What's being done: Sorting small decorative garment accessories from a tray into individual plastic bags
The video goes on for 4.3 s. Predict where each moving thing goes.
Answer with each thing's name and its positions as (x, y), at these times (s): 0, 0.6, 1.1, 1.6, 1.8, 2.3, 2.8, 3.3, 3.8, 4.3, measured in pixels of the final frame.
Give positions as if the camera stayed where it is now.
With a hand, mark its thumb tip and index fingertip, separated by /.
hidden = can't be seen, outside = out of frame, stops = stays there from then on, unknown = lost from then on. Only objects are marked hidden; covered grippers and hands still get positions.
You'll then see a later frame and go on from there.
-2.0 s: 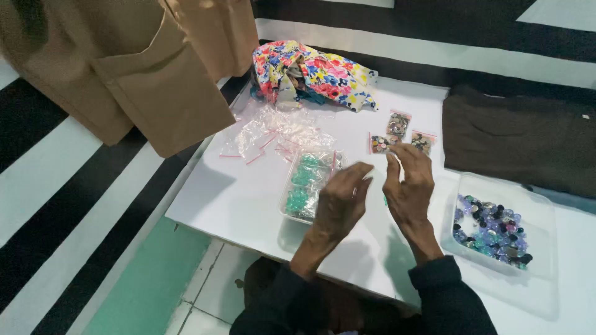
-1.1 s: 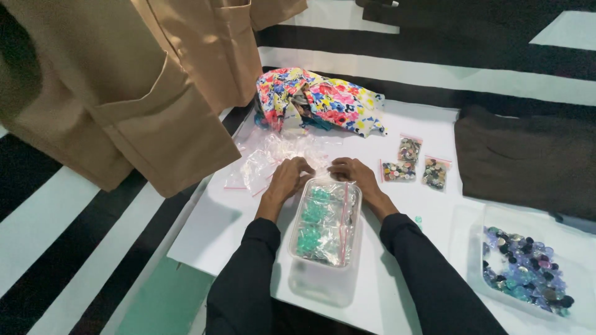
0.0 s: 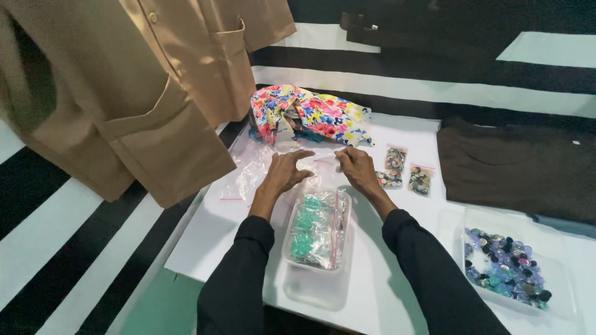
small clear zip bag with red seal: (324, 169) (368, 179) (406, 209) (406, 218) (402, 216) (407, 220) (410, 223) (417, 229) (418, 226) (417, 235)
left hand: (312, 174)/(316, 152) (365, 179)/(366, 176) (411, 213)/(408, 214) (398, 220)/(402, 218) (396, 220)/(399, 217) (405, 227)/(404, 225) (405, 228)/(403, 226) (414, 234)/(411, 229) (416, 232)/(411, 234) (409, 237)/(407, 238)
right hand: (337, 153)/(334, 158) (380, 176)/(378, 174) (409, 207)/(409, 202) (418, 226)/(418, 210) (424, 225)/(402, 217) (426, 224)/(409, 223) (427, 229)/(416, 229) (424, 234)/(429, 228) (438, 241)/(422, 235) (429, 249)/(419, 236)

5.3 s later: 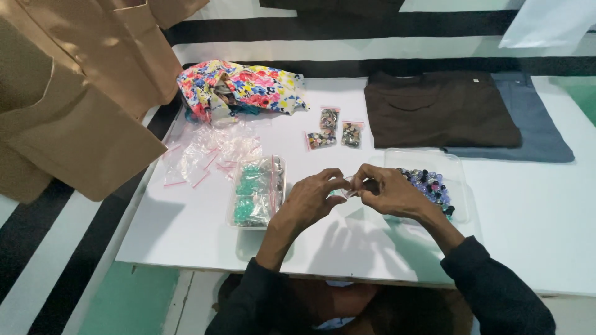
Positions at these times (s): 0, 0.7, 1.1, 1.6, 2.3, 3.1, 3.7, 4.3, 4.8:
small clear zip bag with red seal: (349, 189) (339, 198) (337, 201) (316, 200) (316, 195) (317, 197) (311, 190) (312, 190) (317, 197)
left hand: (344, 200)/(347, 191) (335, 199)/(339, 195) (332, 201)/(332, 199) (310, 198)/(310, 195) (308, 195)/(308, 192) (312, 196)/(311, 192) (303, 190)/(302, 187) (304, 192)/(304, 190) (309, 192)/(310, 189)
right hand: (361, 195)/(357, 189) (355, 194)/(344, 190) (354, 193)/(346, 193) (345, 193)/(339, 180) (350, 195)/(347, 191) (325, 184)/(321, 176) (345, 176)/(338, 166) (338, 188)/(337, 182) (324, 185)/(321, 177)

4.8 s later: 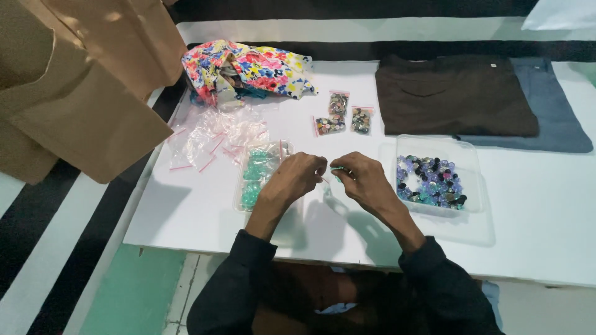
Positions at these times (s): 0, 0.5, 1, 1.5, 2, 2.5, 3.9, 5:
small clear zip bag with red seal: (327, 184) (323, 182) (325, 182) (323, 180) (320, 180) (313, 180) (310, 173) (310, 173)
bunch of teal buttons: (336, 170) (340, 172) (342, 178) (338, 179) (334, 185) (334, 185) (334, 185) (309, 183)
left hand: (319, 179)/(320, 176) (316, 179)/(316, 176) (319, 179)/(319, 177) (317, 177)/(318, 176) (313, 179)/(313, 176) (306, 178)/(307, 177) (305, 171)/(304, 170) (303, 171)/(303, 169)
right hand: (335, 171)/(332, 164) (350, 169)/(341, 160) (352, 175)/(346, 165) (344, 180)/(341, 175) (348, 165)/(344, 157) (344, 157)/(341, 151) (336, 169)/(333, 159) (335, 168)/(337, 162)

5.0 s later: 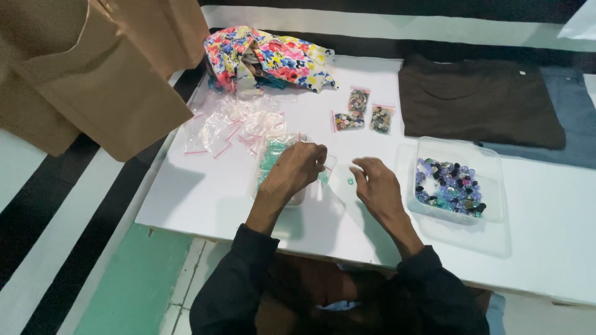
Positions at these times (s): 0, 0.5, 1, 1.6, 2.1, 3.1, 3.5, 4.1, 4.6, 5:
small clear zip bag with red seal: (326, 170) (318, 160) (327, 165) (338, 163) (345, 180) (352, 170) (288, 158) (280, 158) stops
bunch of teal buttons: (324, 180) (318, 169) (324, 173) (336, 172) (343, 192) (355, 185) (277, 159) (271, 160) stops
left hand: (320, 168)/(319, 165) (309, 153)/(308, 153) (318, 163)/(318, 162) (334, 163)/(330, 162) (347, 176)/(341, 167) (351, 181)/(347, 171) (281, 155)/(282, 145) (280, 167)/(271, 150) (276, 164)/(270, 154) (281, 165)/(266, 147)
right hand: (352, 167)/(354, 161) (324, 179)/(322, 171) (346, 155)/(346, 148) (342, 177)/(356, 152) (349, 178)/(343, 164) (370, 154)/(366, 153) (301, 170)/(310, 159) (288, 178)/(286, 164) (292, 178)/(289, 166) (293, 177)/(291, 155)

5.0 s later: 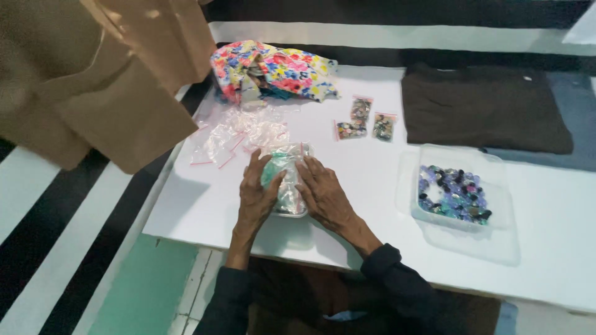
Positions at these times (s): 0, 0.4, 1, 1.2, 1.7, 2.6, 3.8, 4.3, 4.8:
small clear zip bag with red seal: (286, 167) (308, 157) stops
bunch of teal buttons: (274, 167) (297, 153) stops
left hand: (284, 174)/(270, 157) (296, 161)/(288, 149) (430, 179)/(446, 174) (433, 190)/(443, 185) (437, 184)/(439, 182) (439, 179)/(449, 174) (438, 191)/(439, 189) (439, 174)/(444, 174) (445, 171)/(450, 169)
right hand: (296, 186)/(294, 164) (349, 176)/(347, 160) (461, 188)/(454, 184) (457, 200)/(458, 194) (470, 177)/(463, 171) (474, 183)/(462, 183) (478, 186)/(467, 186) (457, 203)/(454, 201) (456, 201)/(450, 199)

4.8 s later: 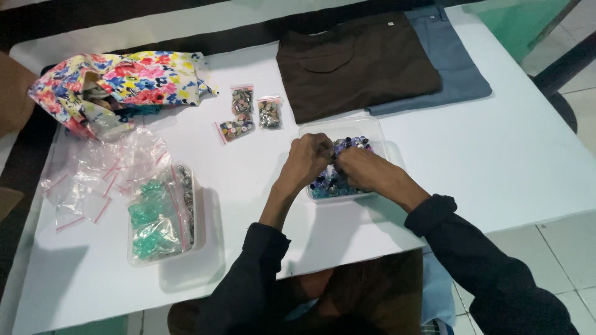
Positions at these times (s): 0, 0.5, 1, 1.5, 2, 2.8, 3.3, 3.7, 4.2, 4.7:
bunch of four teal buttons: hidden hidden (347, 147) (340, 143) (335, 144) (268, 171) stops
left hand: (328, 153)/(334, 149) (334, 146)/(335, 143) (331, 141)/(334, 140) (329, 138)/(332, 139) (335, 143)/(332, 141) (269, 175)/(269, 164) (261, 167)/(259, 157) (335, 159)/(341, 150) (335, 152)/(343, 146) (340, 157)/(343, 156)
right hand: (352, 176)/(348, 175) (342, 149)/(338, 151) (348, 131)/(341, 142) (353, 137)/(349, 131) (339, 144)/(334, 136) (286, 172)/(279, 165) (282, 148)/(278, 141) (351, 168)/(345, 166) (351, 146)/(348, 144) (369, 147)/(367, 146)

